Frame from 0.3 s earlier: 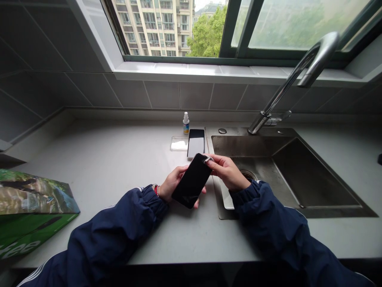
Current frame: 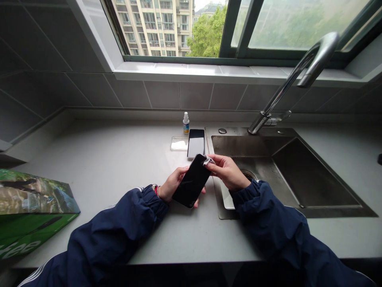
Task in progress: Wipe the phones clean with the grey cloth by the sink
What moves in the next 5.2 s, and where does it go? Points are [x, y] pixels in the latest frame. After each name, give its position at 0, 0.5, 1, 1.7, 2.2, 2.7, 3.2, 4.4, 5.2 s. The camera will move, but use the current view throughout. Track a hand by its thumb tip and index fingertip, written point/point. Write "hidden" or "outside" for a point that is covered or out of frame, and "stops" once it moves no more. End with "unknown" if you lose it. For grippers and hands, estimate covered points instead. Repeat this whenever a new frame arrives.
right hand: [205, 165]/[201, 159] [204, 163]/[206, 165] [207, 160]/[201, 160] [203, 165]/[207, 163] [207, 161]/[202, 159] [212, 153]/[202, 153] [206, 161]/[202, 154] [204, 163]/[200, 158] [204, 162]/[202, 163]

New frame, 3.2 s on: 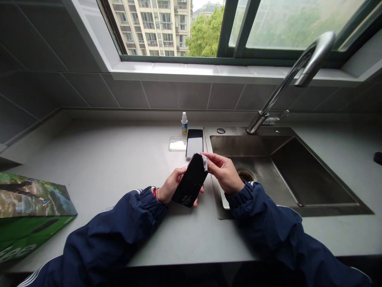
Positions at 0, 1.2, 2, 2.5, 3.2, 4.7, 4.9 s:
right hand: [204, 161]/[200, 154] [203, 163]/[198, 158] [202, 162]/[200, 163] [203, 163]/[198, 159] [203, 164]/[198, 162] [204, 164]/[202, 158] [204, 163]/[200, 156]

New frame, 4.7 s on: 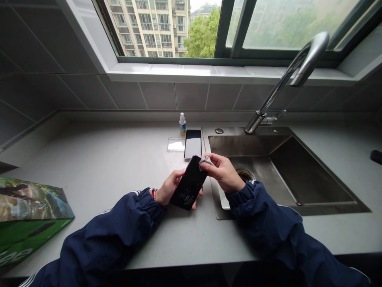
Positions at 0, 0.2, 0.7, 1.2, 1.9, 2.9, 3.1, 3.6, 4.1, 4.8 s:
black-screened smartphone: [189, 183] [188, 183] [187, 182] [187, 181] [188, 180] [187, 179] [188, 179] [187, 178] [183, 174] [181, 172]
grey cleaning cloth: [205, 161] [206, 162] [204, 162] [205, 163] [206, 160] [207, 160] [210, 156] [205, 158] [192, 164] [184, 187]
left hand: [186, 169]/[204, 181] [186, 168]/[204, 179] [185, 168]/[202, 179] [184, 166]/[200, 177] [183, 166]/[203, 175] [184, 166]/[201, 176] [184, 166]/[202, 176] [183, 165]/[200, 173] [179, 162]/[196, 170] [177, 162]/[191, 160]
right hand: [201, 165]/[200, 158] [202, 163]/[198, 157] [199, 166]/[198, 158] [197, 171]/[197, 155] [202, 161]/[199, 157] [201, 161]/[201, 157] [206, 156]/[206, 154] [203, 162]/[199, 153] [194, 173]/[187, 162] [188, 194]/[177, 190]

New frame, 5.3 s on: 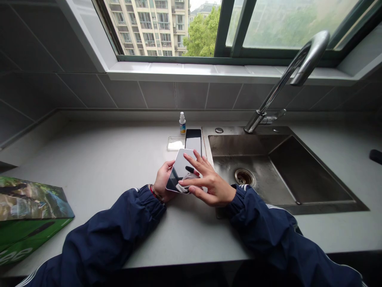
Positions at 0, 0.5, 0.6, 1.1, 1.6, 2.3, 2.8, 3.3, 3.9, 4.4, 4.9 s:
black-screened smartphone: [181, 171] [184, 175] [184, 175] [183, 173] [184, 175] [184, 177] [185, 176] [183, 172] [185, 173] [187, 182] [186, 181]
grey cleaning cloth: [183, 187] [193, 172] [193, 171] [194, 168] [194, 166] [193, 167] [185, 175] [176, 192] [177, 192] [184, 170] [181, 176]
left hand: [178, 160]/[194, 161] [182, 163]/[199, 169] [182, 163]/[199, 168] [180, 162]/[197, 168] [182, 163]/[196, 170] [182, 164]/[200, 169] [182, 164]/[195, 169] [178, 163]/[193, 166] [172, 157]/[192, 168] [175, 160]/[204, 181] [175, 159]/[195, 161]
right hand: [191, 190]/[180, 184] [197, 171]/[189, 164] [197, 171]/[191, 162] [198, 170]/[192, 163] [197, 171]/[190, 163] [198, 170]/[191, 160] [191, 183]/[182, 171] [185, 204]/[173, 195] [185, 194]/[174, 184] [192, 176]/[185, 160] [188, 185]/[180, 168]

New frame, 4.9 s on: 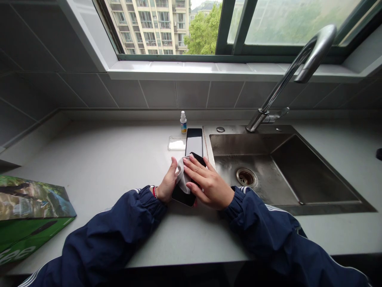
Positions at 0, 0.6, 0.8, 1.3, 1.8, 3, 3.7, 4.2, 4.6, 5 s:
black-screened smartphone: [187, 180] [184, 173] [184, 172] [186, 173] [188, 180] [185, 173] [186, 173] [187, 179] [188, 179] [186, 175]
grey cleaning cloth: [183, 175] [174, 195] [173, 192] [176, 189] [184, 168] [174, 196] [175, 196] [184, 171] [185, 169] [180, 178]
left hand: [176, 159]/[197, 160] [170, 156]/[196, 165] [170, 156]/[196, 165] [171, 156]/[196, 160] [176, 159]/[205, 171] [170, 155]/[197, 164] [171, 156]/[196, 162] [175, 157]/[205, 168] [175, 157]/[205, 166] [173, 157]/[199, 161]
right hand: [190, 184]/[181, 167] [184, 202]/[172, 189] [184, 207]/[172, 194] [185, 194]/[175, 180] [193, 175]/[188, 160] [184, 206]/[174, 192] [185, 196]/[175, 186] [193, 177]/[185, 163] [194, 175]/[187, 160] [189, 186]/[182, 169]

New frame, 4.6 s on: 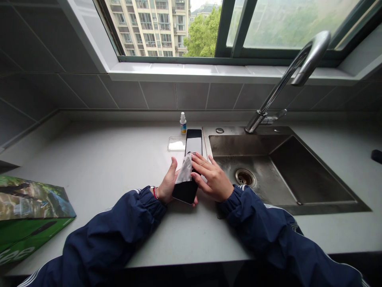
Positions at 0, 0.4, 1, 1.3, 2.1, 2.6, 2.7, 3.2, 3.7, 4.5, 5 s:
black-screened smartphone: [187, 179] [186, 176] [183, 173] [183, 173] [187, 180] [187, 182] [187, 182] [186, 175] [185, 173] [188, 183] [188, 182]
grey cleaning cloth: [185, 170] [180, 178] [173, 196] [174, 197] [182, 174] [184, 170] [183, 171] [175, 193] [173, 197] [185, 169] [185, 167]
left hand: [175, 158]/[204, 167] [173, 157]/[198, 162] [170, 156]/[195, 165] [169, 156]/[196, 165] [175, 159]/[206, 175] [175, 159]/[205, 172] [176, 159]/[205, 171] [170, 157]/[196, 162] [171, 156]/[198, 164] [175, 159]/[205, 180] [175, 160]/[205, 173]
right hand: [194, 175]/[187, 160] [188, 186]/[182, 170] [183, 212]/[174, 195] [183, 208]/[175, 195] [191, 179]/[184, 165] [192, 177]/[186, 162] [191, 179]/[185, 163] [185, 196]/[175, 182] [185, 207]/[173, 197] [194, 175]/[188, 160] [193, 176]/[189, 159]

